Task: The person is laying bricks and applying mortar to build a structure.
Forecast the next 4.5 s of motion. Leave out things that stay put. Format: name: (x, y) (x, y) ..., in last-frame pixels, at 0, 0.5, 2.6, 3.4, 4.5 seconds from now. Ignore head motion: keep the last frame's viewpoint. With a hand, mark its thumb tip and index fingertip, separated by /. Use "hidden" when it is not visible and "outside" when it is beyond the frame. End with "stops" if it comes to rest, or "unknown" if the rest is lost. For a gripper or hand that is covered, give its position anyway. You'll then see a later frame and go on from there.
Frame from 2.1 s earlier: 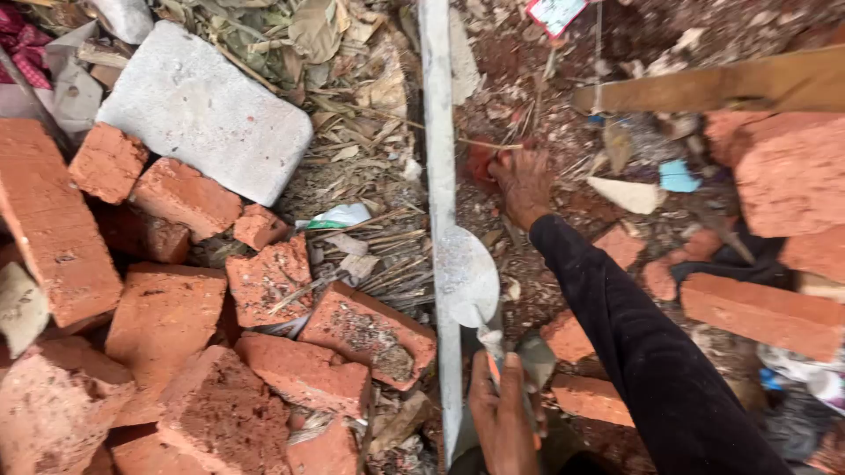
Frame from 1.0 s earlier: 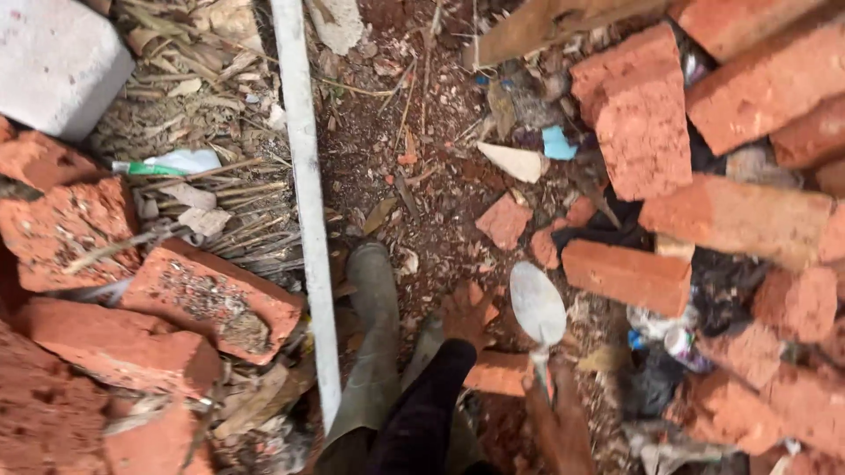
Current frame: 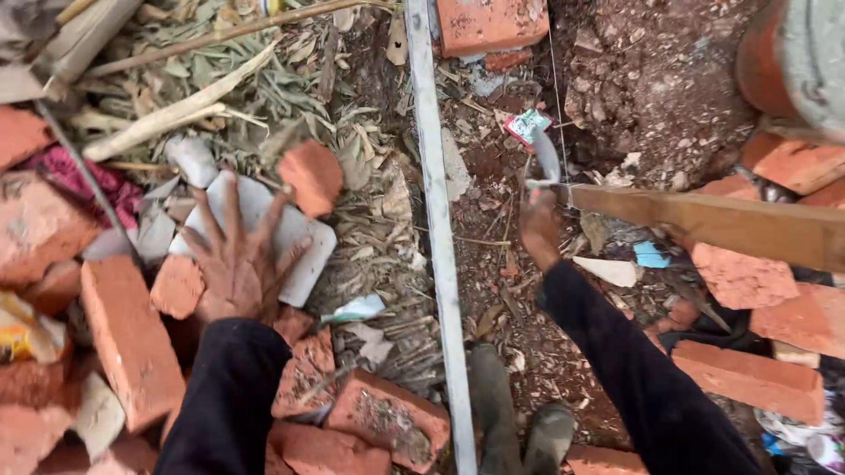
steel trowel with orange handle: (544, 165) (550, 118) (522, 257) (494, 211) (551, 320)
broken red brick chunk: (312, 175) (389, 192) (177, 207) (184, 203) (200, 218)
left hand: (315, 239)/(284, 185) (329, 239)/(308, 186) (198, 211)/(155, 196) (213, 199)/(171, 186) (216, 224)/(176, 210)
right hand: (533, 195)/(530, 208) (529, 154)/(537, 151) (558, 304)/(547, 279) (516, 259)/(516, 239) (559, 355)/(566, 322)

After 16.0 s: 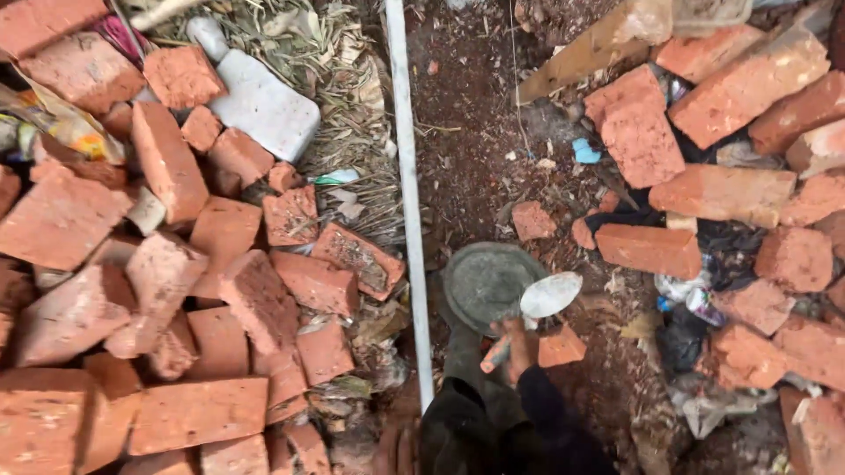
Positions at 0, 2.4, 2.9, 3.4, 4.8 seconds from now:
steel trowel with orange handle: (539, 303) (468, 203) (521, 265) (521, 313) (488, 253)
grey mortar bucket: (492, 286) hidden hidden (471, 359) (468, 354)
right hand: (514, 324)/(508, 328) (477, 233)/(479, 227) (532, 296)/(532, 284) (538, 336)/(537, 320) (505, 269)/(507, 271)

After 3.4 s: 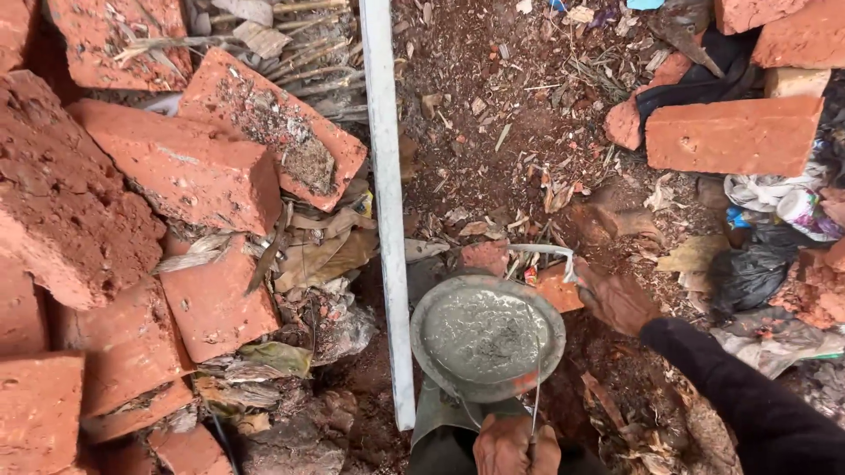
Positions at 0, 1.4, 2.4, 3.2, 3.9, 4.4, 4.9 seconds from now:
steel trowel with orange handle: (552, 256) (504, 161) (718, 358) (562, 304) outside outside outside
grey mortar bucket: (487, 336) (479, 338) (504, 313) (509, 319) (697, 371) (679, 352) (695, 329)
left hand: (542, 429)/(525, 429) (528, 425)/(509, 448) (568, 421)/(555, 450) (614, 474)/(592, 469) outside outside (594, 372)/(585, 342)
right hand: (581, 290)/(576, 266) (534, 186)/(533, 189) (710, 422)/(719, 401) (575, 376)/(580, 350) outside outside outside

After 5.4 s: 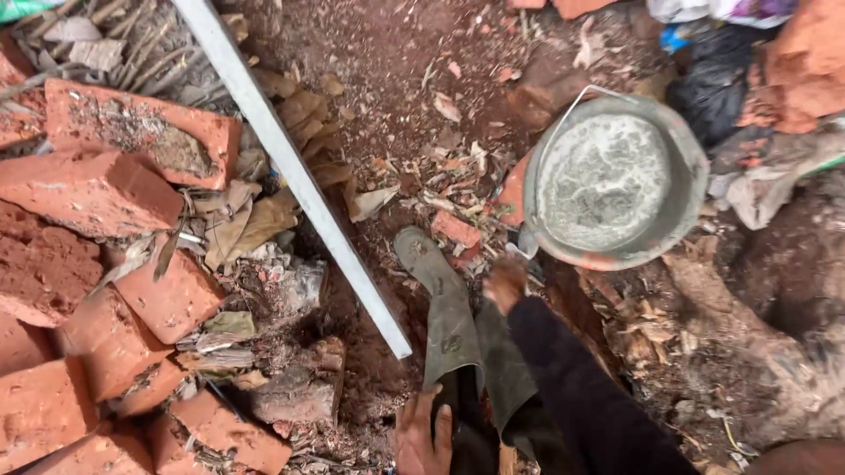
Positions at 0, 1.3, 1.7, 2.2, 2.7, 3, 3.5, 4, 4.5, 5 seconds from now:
steel trowel with orange handle: (524, 245) (482, 234) (534, 252) (466, 256) (437, 273) (77, 367) (454, 279) (480, 152) (511, 189) (429, 1)
flat red brick fragment: (456, 230) (456, 230) (456, 230) (444, 226) (377, 303) hidden hidden hidden hidden hidden
bunch of dry twigs and leaves: (462, 205) (462, 205) (462, 205) (438, 200) (390, 240) outside outside outside outside outside
left hand: (440, 400)/(432, 381) (448, 218)/(438, 202) (434, 203)/(421, 182) (459, 230)/(445, 194) (399, 262)/(378, 220) outside outside outside outside outside
right hand: (516, 280)/(526, 281) (494, 268)/(493, 269) (524, 290)/(542, 280) (464, 279)/(468, 275) (429, 333)/(440, 325) (123, 438)/(107, 381) (437, 324)/(454, 307) (457, 197)/(466, 189) (507, 246)/(511, 233) (456, 55)/(476, 32)

